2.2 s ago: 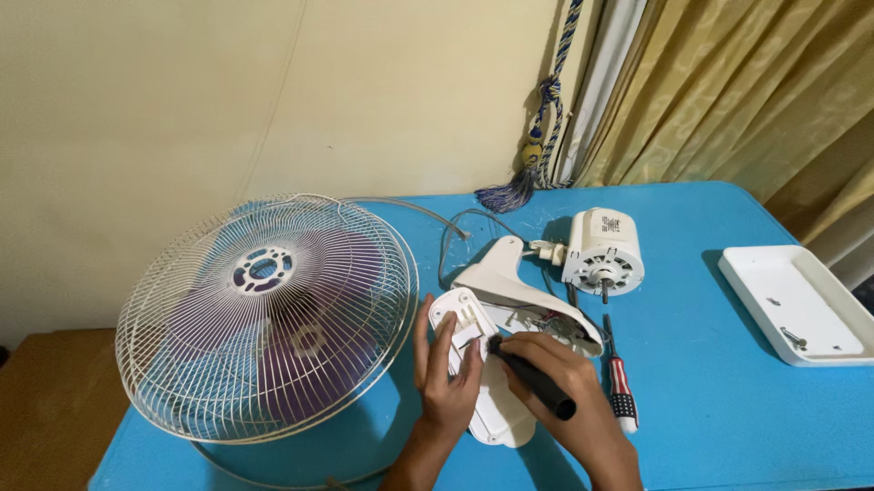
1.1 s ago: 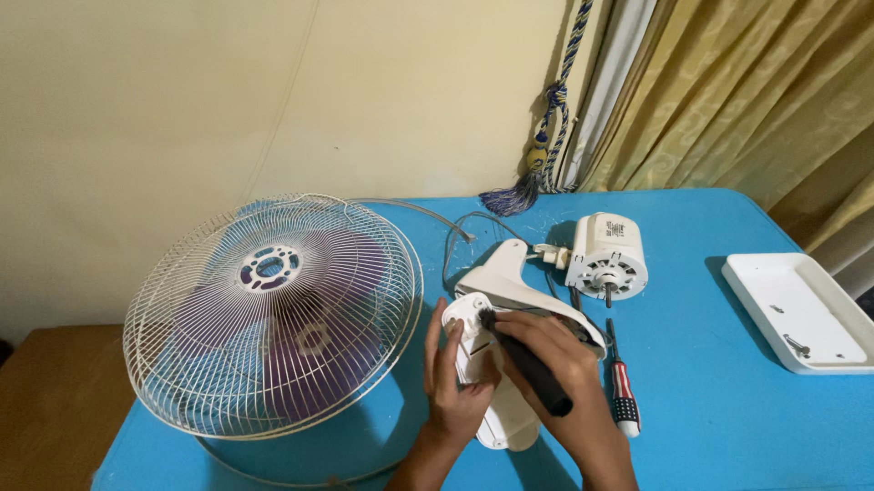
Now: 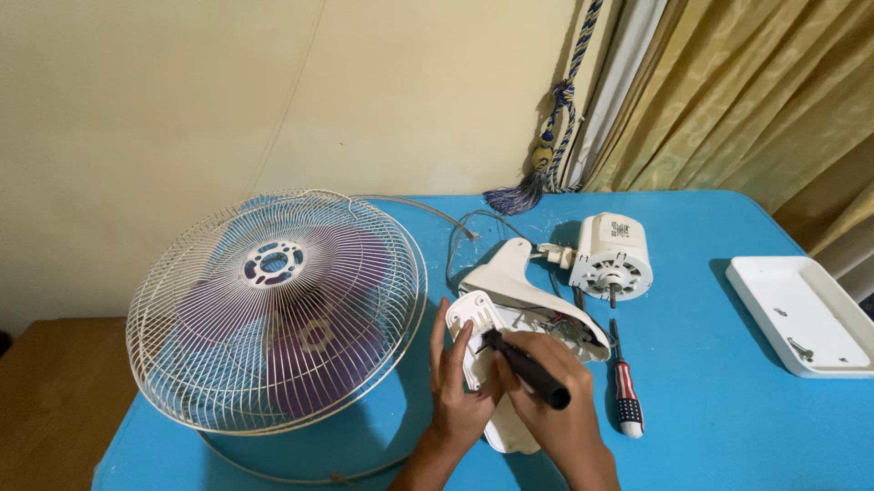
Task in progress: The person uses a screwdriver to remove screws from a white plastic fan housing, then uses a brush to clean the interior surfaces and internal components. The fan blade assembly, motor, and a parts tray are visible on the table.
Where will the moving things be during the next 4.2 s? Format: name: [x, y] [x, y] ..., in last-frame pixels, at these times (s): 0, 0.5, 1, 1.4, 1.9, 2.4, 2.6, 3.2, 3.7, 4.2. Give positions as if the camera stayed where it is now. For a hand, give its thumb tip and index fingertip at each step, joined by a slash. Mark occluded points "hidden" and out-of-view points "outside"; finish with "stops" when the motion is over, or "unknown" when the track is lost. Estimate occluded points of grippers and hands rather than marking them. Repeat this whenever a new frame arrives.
white plastic housing cover plate: [490, 372] [492, 373] [494, 370] [493, 371] [493, 375] [498, 352] [497, 350] [503, 354] stops
black cleaning brush: [527, 368] [535, 364] [539, 361] [534, 364] [529, 369] [507, 404] [489, 392] [501, 392] [507, 397] [524, 404]
left hand: [504, 356]/[469, 319] [512, 365]/[471, 322] [508, 364]/[478, 324] [492, 368]/[465, 316] [455, 339]/[450, 311] [440, 341]/[446, 315] [439, 340]/[448, 311] [441, 345]/[445, 318] [439, 351]/[445, 324] [459, 354]/[443, 326]
right hand: [500, 360]/[508, 336] [504, 360]/[514, 346] [506, 350]/[516, 332] [504, 357]/[510, 340] [499, 360]/[506, 342] [473, 385]/[481, 363] [464, 382]/[470, 357] [473, 389]/[484, 370] [481, 393]/[491, 370] [497, 402]/[511, 387]

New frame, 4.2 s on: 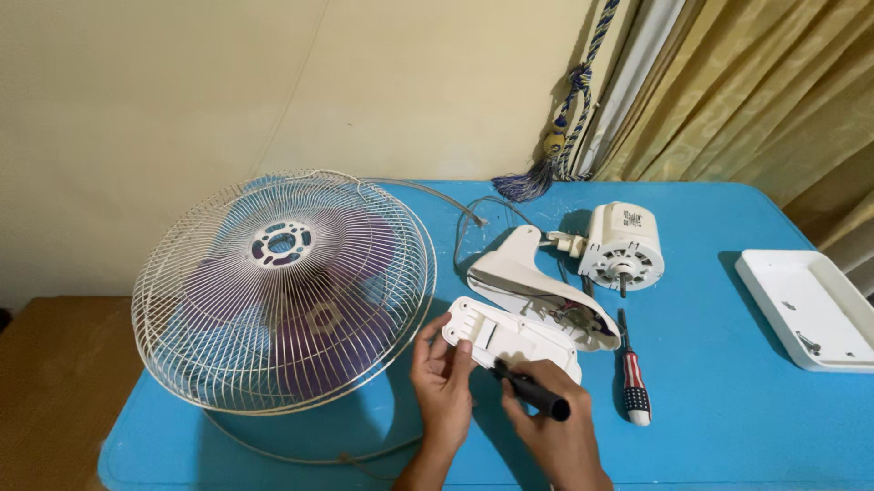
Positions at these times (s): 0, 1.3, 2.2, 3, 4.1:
white plastic housing cover plate: [511, 341] [495, 337] [498, 341] [489, 340] [482, 348]
black cleaning brush: [531, 390] [559, 385] [519, 401] [540, 405] [568, 400]
left hand: [467, 339]/[450, 312] [476, 354]/[475, 340] [462, 358]/[476, 345] [479, 363]/[474, 348] [470, 370]/[470, 355]
right hand: [504, 388]/[518, 373] [529, 374]/[539, 365] [485, 388]/[495, 373] [509, 391]/[522, 377] [538, 386]/[546, 375]

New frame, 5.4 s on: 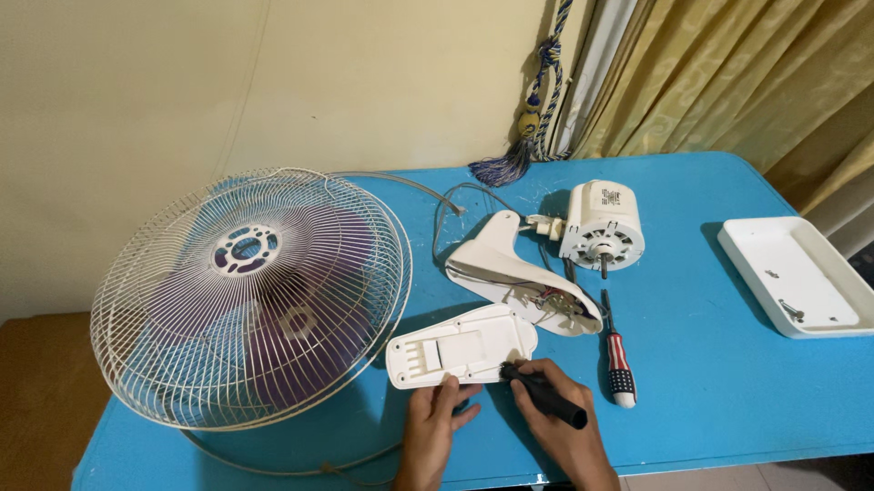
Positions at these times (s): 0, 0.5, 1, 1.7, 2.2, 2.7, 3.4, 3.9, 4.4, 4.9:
white plastic housing cover plate: [463, 346] [462, 350] [483, 356] [494, 370] [493, 374] [492, 372] [490, 365] [485, 376] [491, 377] [493, 380]
black cleaning brush: [544, 396] [545, 396] [562, 397] [574, 396] [593, 407] [590, 407] [595, 406] [587, 403] [554, 416] [545, 416]
left hand: [451, 375]/[459, 368] [443, 375]/[448, 385] [433, 373]/[441, 386] [474, 402]/[459, 370] [522, 411]/[507, 362] [518, 404]/[504, 359] [519, 398]/[500, 350] [514, 402]/[495, 359] [506, 414]/[486, 356] [500, 416]/[487, 363]
right hand: [514, 384]/[523, 371] [511, 382]/[522, 382] [528, 382]/[535, 382] [541, 384]/[547, 385] [555, 386]/[556, 385] [555, 397]/[558, 381] [558, 386]/[562, 370] [553, 390]/[559, 376] [524, 415]/[533, 400] [519, 417]/[525, 403]

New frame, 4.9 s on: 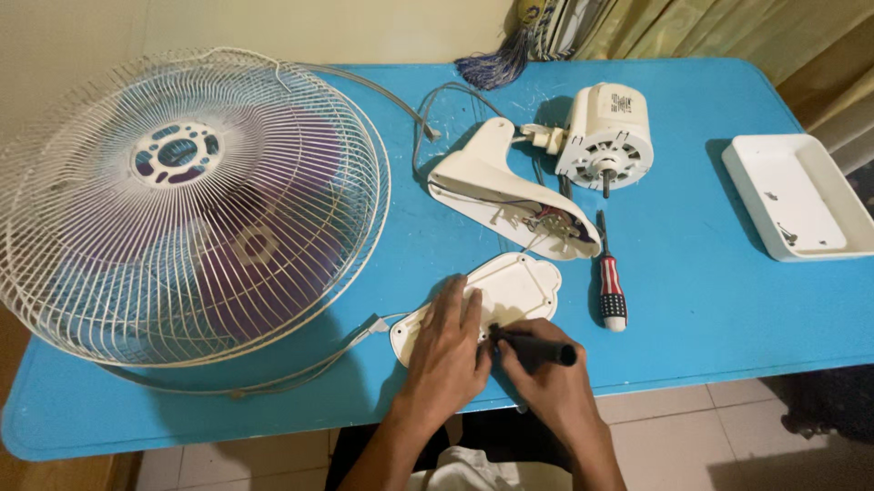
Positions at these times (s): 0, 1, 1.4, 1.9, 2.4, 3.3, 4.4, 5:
black cleaning brush: [533, 345] [571, 336] [555, 336] [548, 343] [573, 334] [579, 307] [566, 307] [562, 303]
right hand: [505, 346]/[512, 332] [537, 329]/[545, 315] [523, 333]/[533, 319] [517, 338]/[528, 321] [543, 325]/[554, 309] [544, 308]/[556, 299] [536, 302]/[551, 292] [536, 297]/[548, 288]

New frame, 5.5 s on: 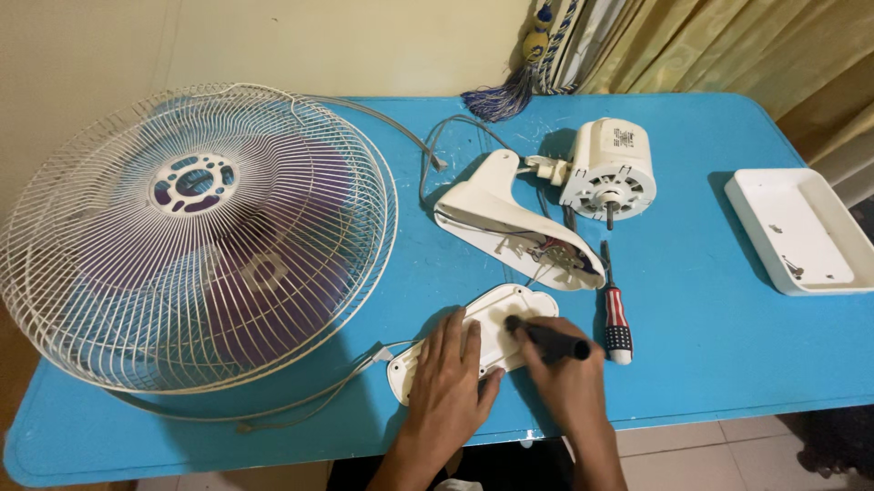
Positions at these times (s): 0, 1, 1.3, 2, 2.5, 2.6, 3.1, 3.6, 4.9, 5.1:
white plastic housing cover plate: [475, 341] [475, 345] [474, 344] [475, 345] [476, 347] [475, 346] [478, 345] [478, 344] [461, 354] [462, 354]
black cleaning brush: [549, 338] [543, 319] [519, 331] [499, 302] [515, 288] [490, 298] [539, 279] [549, 279] [543, 305] [555, 313]
right hand: [521, 333]/[532, 324] [515, 316]/[525, 302] [490, 330]/[500, 316] [476, 312]/[487, 306] [494, 295]/[515, 300] [473, 312]/[497, 314] [520, 285]/[536, 289] [530, 283]/[546, 287] [519, 308]/[525, 299] [527, 319]/[536, 313]

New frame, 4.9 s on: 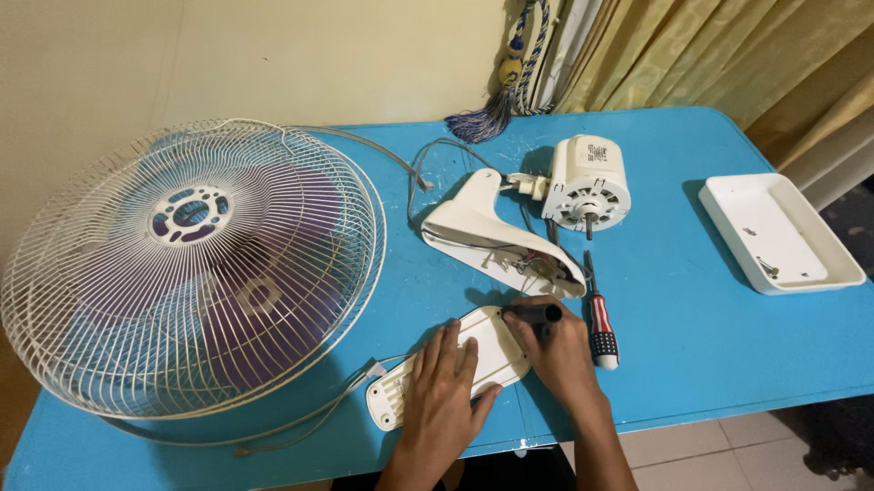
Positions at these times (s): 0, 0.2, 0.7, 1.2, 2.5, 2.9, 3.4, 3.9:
black cleaning brush: [533, 314] [544, 322] [546, 323] [588, 335] [535, 390] [488, 412] [492, 405] [475, 408]
left hand: [499, 388]/[468, 342] [499, 387]/[468, 341] [497, 388]/[469, 341] [498, 385]/[470, 339] [453, 404]/[440, 352] [440, 422]/[440, 353] stops
right hand: [509, 317]/[515, 308] [519, 328]/[527, 322] [521, 325]/[527, 315] [555, 340]/[563, 335] [508, 388]/[515, 377] [461, 414]/[465, 400] [464, 403]/[466, 387] [446, 411]/[448, 395]

